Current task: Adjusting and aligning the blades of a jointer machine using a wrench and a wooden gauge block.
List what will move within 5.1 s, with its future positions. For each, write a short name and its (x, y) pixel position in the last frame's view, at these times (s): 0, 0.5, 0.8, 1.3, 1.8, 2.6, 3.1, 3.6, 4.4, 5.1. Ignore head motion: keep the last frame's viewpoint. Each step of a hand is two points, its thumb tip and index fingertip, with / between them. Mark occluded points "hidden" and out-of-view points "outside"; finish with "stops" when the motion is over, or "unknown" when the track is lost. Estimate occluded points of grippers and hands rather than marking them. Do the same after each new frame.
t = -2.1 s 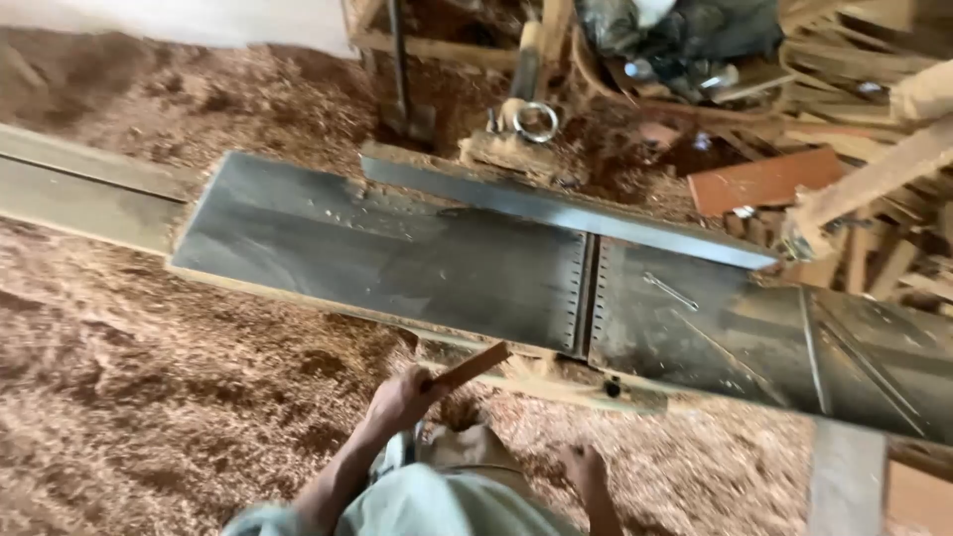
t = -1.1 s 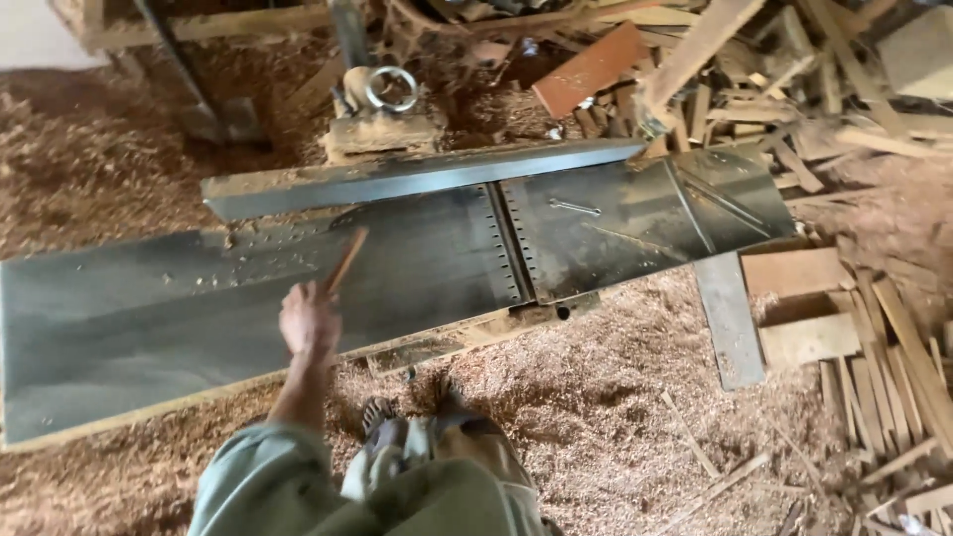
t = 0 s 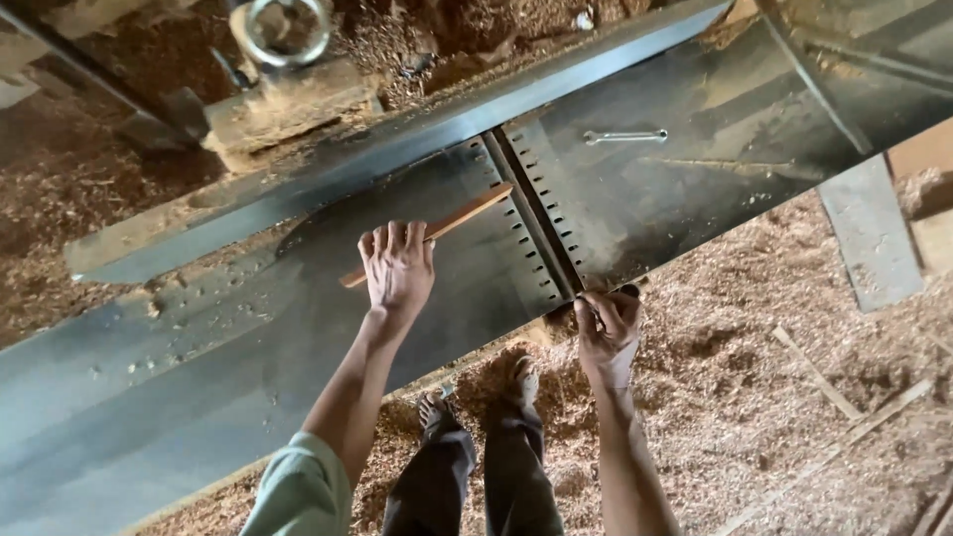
wooden gauge stick: (427, 234) (427, 203) (175, 229) (464, 184) (403, 195) (388, 206) stops
small steel wrench: hidden (590, 318) (416, 270) hidden hidden (612, 309) (618, 282) (587, 263) (584, 243) (579, 238)
jointer cutterhead with blades: (533, 213) (520, 212) (297, 197) (528, 204) stops
left hand: (427, 244)/(420, 231) (437, 205)/(432, 187) (186, 228)/(164, 214) (460, 192)/(455, 184) (403, 211)/(398, 199) (527, 211)/(511, 170) (535, 218)/(511, 171) (544, 220)/(511, 170) stops
right hand: (579, 294)/(583, 289) (571, 289)/(572, 285) (388, 256)/(385, 257) (374, 264)/(373, 260) (503, 274)/(506, 267) (592, 297)/(592, 291) (636, 285)/(621, 277) (598, 272)/(590, 261) (595, 241)/(587, 237) (585, 238)/(578, 236)

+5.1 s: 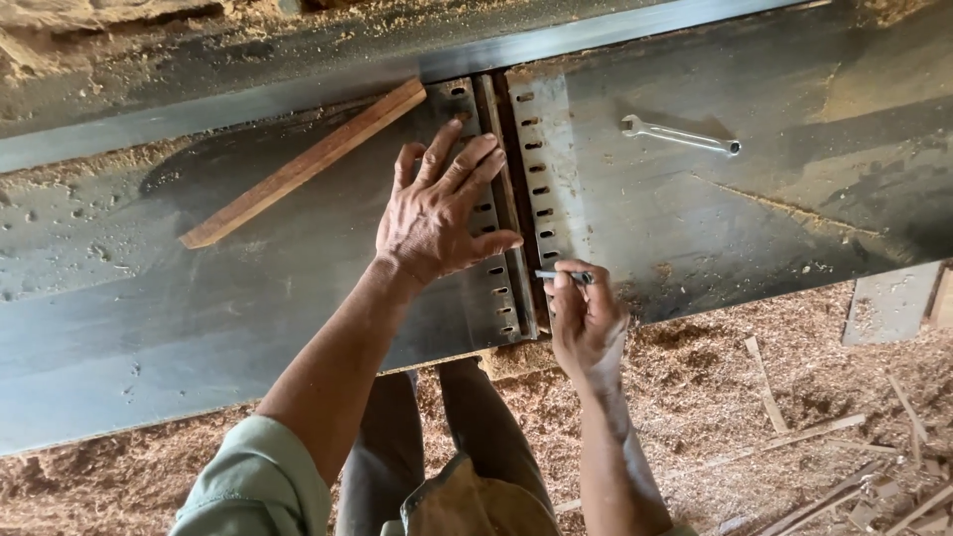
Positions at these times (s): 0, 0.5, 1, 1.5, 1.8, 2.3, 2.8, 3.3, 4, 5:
small steel wrench: (563, 275) (561, 263) (560, 252) (588, 227) (554, 147) (547, 139) (549, 128) (542, 122) (503, 113) (504, 109)
right hand: (570, 280)/(563, 271) (561, 263)/(559, 257) (560, 251)/(555, 246) (593, 219)/(589, 214) (556, 147)/(550, 135) (536, 135)/(533, 129) (534, 126)/(531, 124) (541, 118)/(539, 109) (496, 108)/(496, 105) (495, 105)/(494, 101)

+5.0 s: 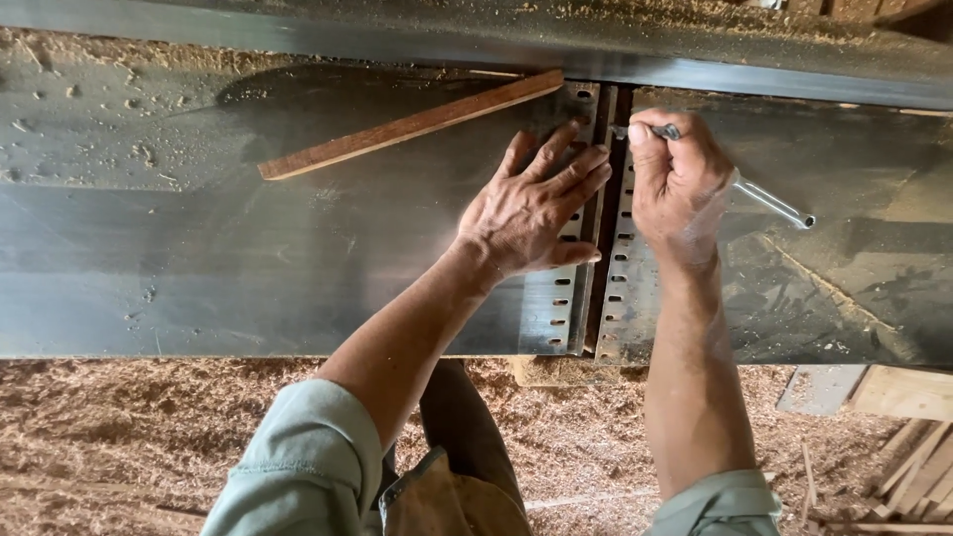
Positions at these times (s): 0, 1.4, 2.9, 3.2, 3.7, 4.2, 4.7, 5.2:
small steel wrench: (648, 131) (647, 129) (620, 319) (615, 315) (626, 307) (691, 217) (651, 131) (681, 142)
right hand: (642, 124)/(638, 119) (645, 124)/(636, 121) (620, 325)/(612, 316) (613, 317)/(609, 309) (627, 310)/(618, 304) (690, 214)/(682, 208) (651, 126)/(642, 120) (677, 136)/(674, 130)

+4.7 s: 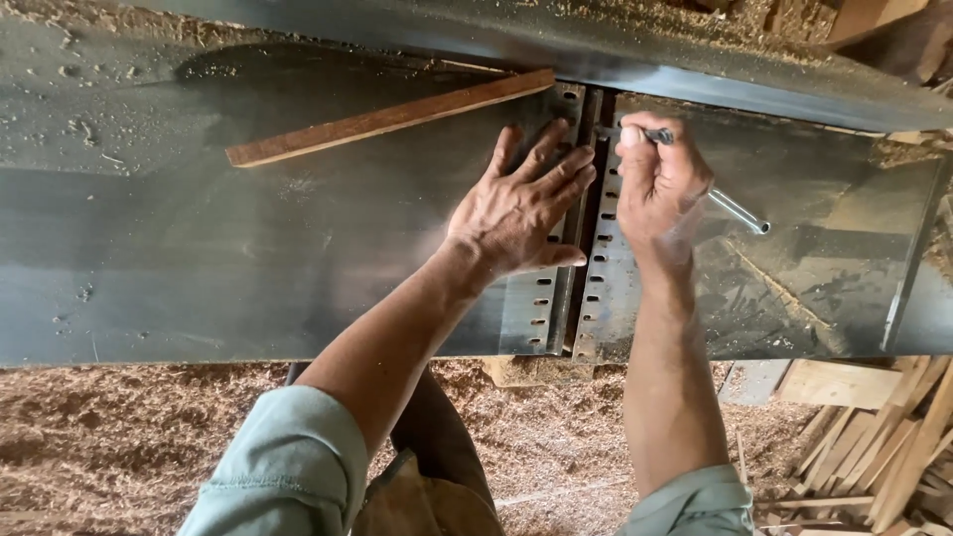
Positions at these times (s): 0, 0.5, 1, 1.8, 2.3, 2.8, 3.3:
small steel wrench: (637, 134) (664, 146) (658, 133) (634, 187) (644, 163) (645, 182) (632, 276)
left hand: (581, 263)/(590, 169) (582, 265)/(595, 169) (586, 258)/(593, 171) (592, 253)/(599, 169) (588, 249)/(606, 168) (591, 248)/(607, 168) (591, 242)/(602, 172)
right hand: (638, 130)/(629, 124) (661, 141)/(657, 134) (647, 129)/(638, 131) (633, 181)/(631, 178) (632, 162)/(627, 160) (641, 184)/(634, 176) (631, 275)/(625, 280)

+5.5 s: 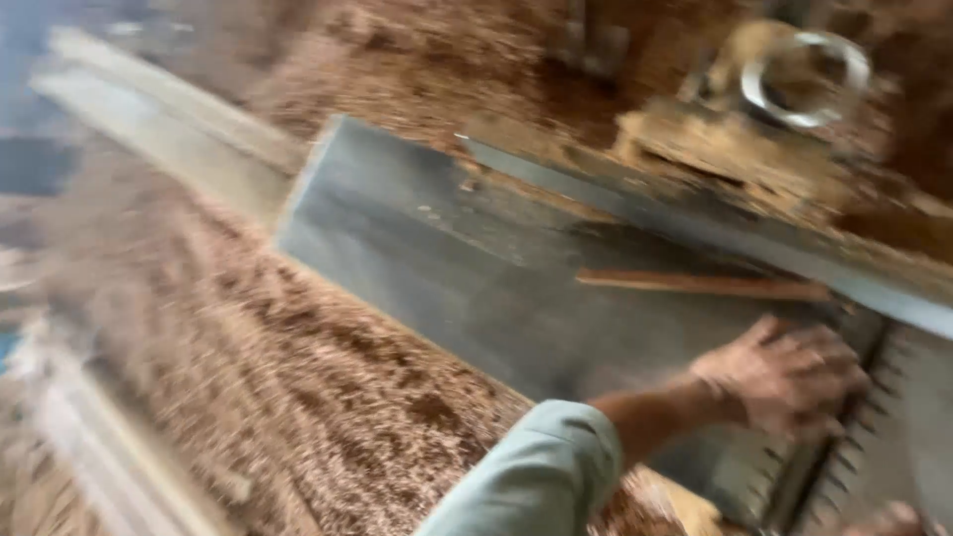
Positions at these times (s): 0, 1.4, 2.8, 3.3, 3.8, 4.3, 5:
wooden gauge stick: (703, 284) (703, 284) (666, 353) (768, 332) (772, 336) (771, 336) (746, 416)
left hand: (830, 434)/(862, 374) outside (698, 370)/(707, 350) (787, 351)/(806, 332) (789, 351)/(809, 334) (788, 351)/(806, 335) (761, 428)/(775, 412)
right hand: (870, 464)/(863, 479) (922, 517)/outside (914, 526)/outside (868, 533)/outside (772, 524)/(774, 530) (769, 525)/(771, 527) (774, 525)/(778, 530)

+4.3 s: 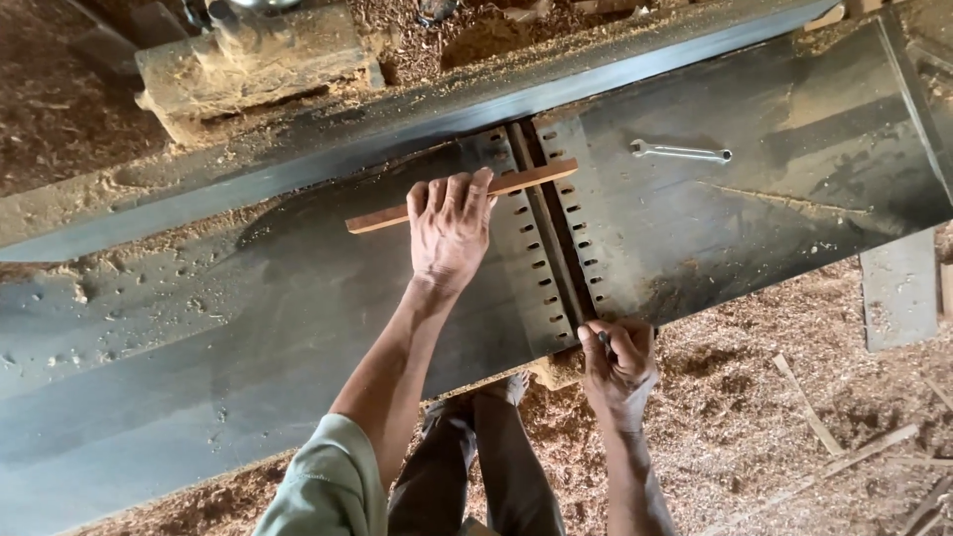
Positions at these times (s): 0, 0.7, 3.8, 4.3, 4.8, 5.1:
wooden gauge stick: (462, 197) (494, 277) (616, 464) stops
jointer cutterhead with blades: (552, 228) (555, 223) (631, 298) stops
left hand: (489, 196)/(486, 174) (519, 271)/(515, 251) unknown

